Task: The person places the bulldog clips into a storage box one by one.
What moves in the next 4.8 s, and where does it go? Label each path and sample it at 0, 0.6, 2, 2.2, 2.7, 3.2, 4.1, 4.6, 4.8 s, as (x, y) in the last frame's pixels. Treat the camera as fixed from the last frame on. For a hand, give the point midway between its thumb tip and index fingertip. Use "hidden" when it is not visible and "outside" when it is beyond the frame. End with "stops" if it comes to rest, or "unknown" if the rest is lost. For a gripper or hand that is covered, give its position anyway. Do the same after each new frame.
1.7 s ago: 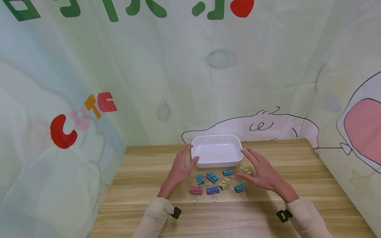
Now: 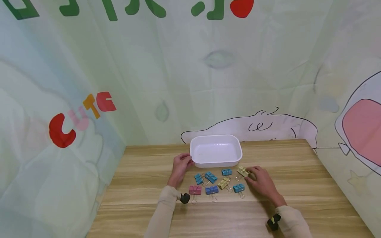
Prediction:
yellow bulldog clip: (243, 172) (243, 172) (229, 144) (225, 145) (224, 145) (220, 158) stops
right hand: (238, 172) (238, 174) (223, 147) (219, 148) (217, 148) (215, 147) (221, 164) (222, 177) (225, 182)

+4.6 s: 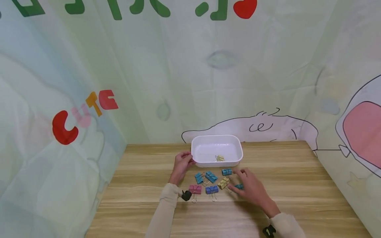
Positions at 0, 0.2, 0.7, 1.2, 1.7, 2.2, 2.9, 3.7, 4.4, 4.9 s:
teal bulldog clip: (239, 187) (239, 187) (239, 187) (242, 187) (243, 181) (243, 170) (232, 148) (210, 145) (202, 153) (202, 153)
right hand: (222, 177) (225, 181) (229, 186) (233, 185) (234, 179) (233, 169) (223, 150) (201, 146) (200, 144) (205, 146)

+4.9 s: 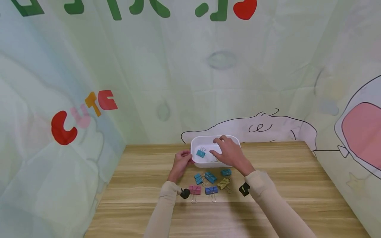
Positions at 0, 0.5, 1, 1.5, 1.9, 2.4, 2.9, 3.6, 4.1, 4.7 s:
teal bulldog clip: (226, 173) (226, 173) (226, 173) (225, 173) (226, 173) (228, 172) (233, 173) (241, 174) (241, 174) (249, 162)
right hand: (204, 147) (210, 156) (213, 169) (214, 171) (216, 172) (218, 173) (223, 173) (233, 174) (233, 174) (242, 162)

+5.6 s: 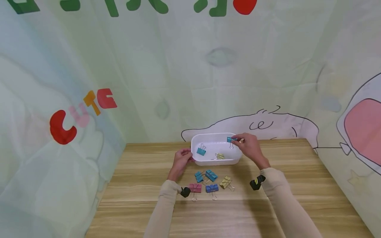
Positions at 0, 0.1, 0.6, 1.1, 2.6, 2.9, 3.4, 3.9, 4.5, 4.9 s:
yellow bulldog clip: (226, 182) (226, 182) (226, 182) (226, 182) (225, 182) (223, 183) (222, 183) (222, 182) (234, 176) (244, 162)
right hand: (225, 140) (224, 140) (226, 140) (228, 144) (219, 178) (218, 181) (217, 182) (218, 181) (230, 174) (241, 162)

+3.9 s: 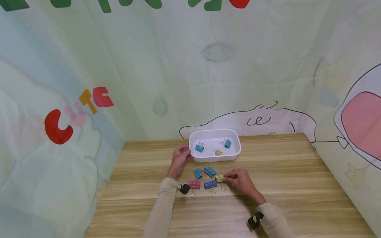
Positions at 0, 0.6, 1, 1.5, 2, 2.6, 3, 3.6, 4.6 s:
yellow bulldog clip: (220, 178) (232, 172) (242, 158) (238, 141) (232, 138) (226, 149) stops
right hand: (216, 177) (228, 171) (239, 159) (234, 141) (229, 138) (228, 137) (227, 137) (219, 149) (208, 181)

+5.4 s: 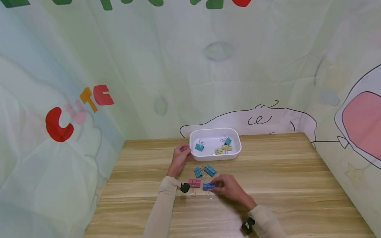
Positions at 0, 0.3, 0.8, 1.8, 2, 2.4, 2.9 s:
blue bulldog clip: (209, 186) (208, 187) (207, 188) (227, 175) (235, 171) (241, 161) (239, 148)
right hand: (203, 186) (203, 187) (202, 188) (221, 176) (228, 172) (235, 161) (233, 148)

